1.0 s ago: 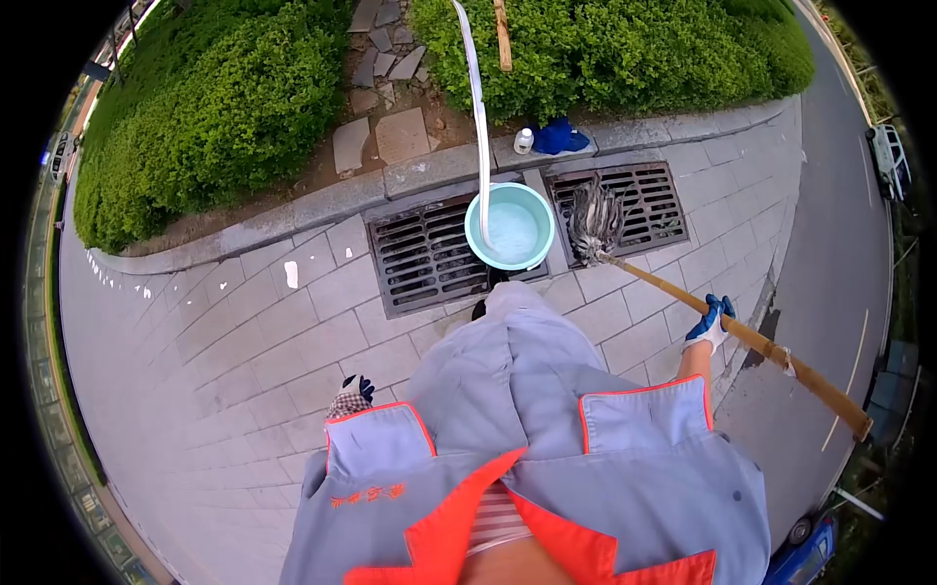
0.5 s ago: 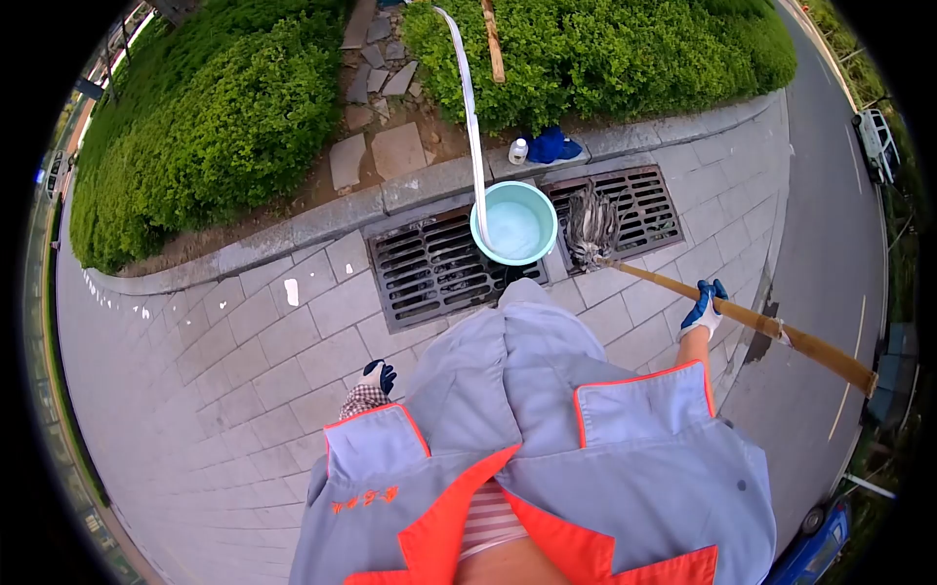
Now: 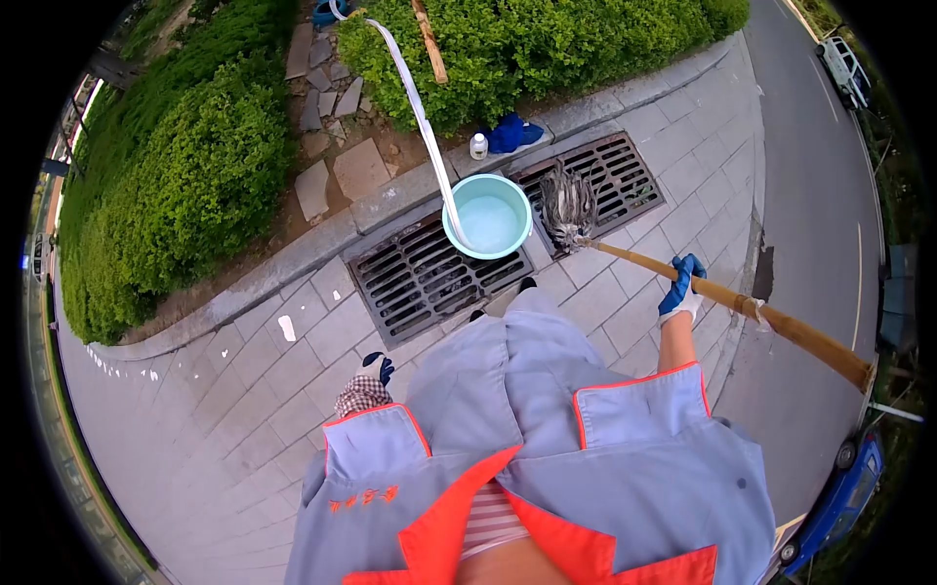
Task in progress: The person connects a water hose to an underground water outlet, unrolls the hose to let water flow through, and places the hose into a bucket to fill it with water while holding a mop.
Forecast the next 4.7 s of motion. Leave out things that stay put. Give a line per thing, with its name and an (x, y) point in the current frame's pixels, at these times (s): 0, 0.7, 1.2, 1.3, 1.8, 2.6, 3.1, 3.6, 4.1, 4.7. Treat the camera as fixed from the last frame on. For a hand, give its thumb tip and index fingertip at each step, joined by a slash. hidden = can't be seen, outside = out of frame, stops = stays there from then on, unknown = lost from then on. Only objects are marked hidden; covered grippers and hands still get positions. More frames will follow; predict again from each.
white water hose: (423, 123) (423, 123) (427, 129) (425, 130) (439, 129) (456, 117) (429, 137) stops
string mop with bamboo handle: (659, 268) (639, 201) (597, 215) (597, 216) (604, 224) (608, 200) (606, 225) (631, 220) (699, 176) (716, 233)
left hand: (380, 355)/(383, 352) (464, 246)/(450, 242) (465, 201)/(439, 203) (458, 200)/(440, 203) (494, 221)/(488, 227) (486, 205)/(487, 205) (479, 213)/(477, 215) (478, 251)/(463, 253) (465, 298)/(450, 293) (441, 343)/(431, 339)
right hand: (687, 261)/(690, 257) (688, 205)/(683, 206) (690, 216)/(689, 217) (690, 209)/(688, 211) (704, 234)/(698, 233) (680, 215)/(674, 215) (685, 241)/(679, 241) (694, 258)/(685, 257) (732, 163)/(728, 169) (752, 248)/(753, 252)

